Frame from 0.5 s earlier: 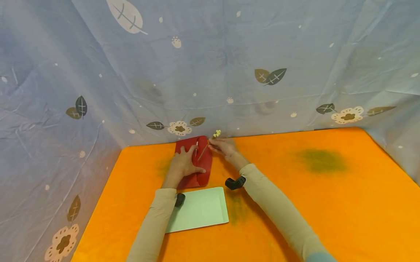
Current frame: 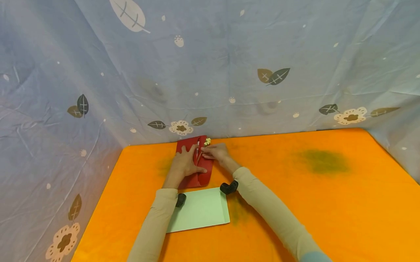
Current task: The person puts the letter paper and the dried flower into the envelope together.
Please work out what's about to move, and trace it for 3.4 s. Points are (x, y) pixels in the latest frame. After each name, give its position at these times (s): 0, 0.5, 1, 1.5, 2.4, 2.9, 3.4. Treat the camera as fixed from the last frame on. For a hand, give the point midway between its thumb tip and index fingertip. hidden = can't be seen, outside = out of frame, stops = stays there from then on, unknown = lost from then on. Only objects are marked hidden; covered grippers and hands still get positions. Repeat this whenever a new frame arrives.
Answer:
small dried flower with pale yellow blossoms: (206, 144) (200, 147) (198, 149) (197, 148) hidden hidden hidden
right hand: (203, 148) (198, 153) (198, 156) (198, 155) (196, 156) (195, 158) (207, 155)

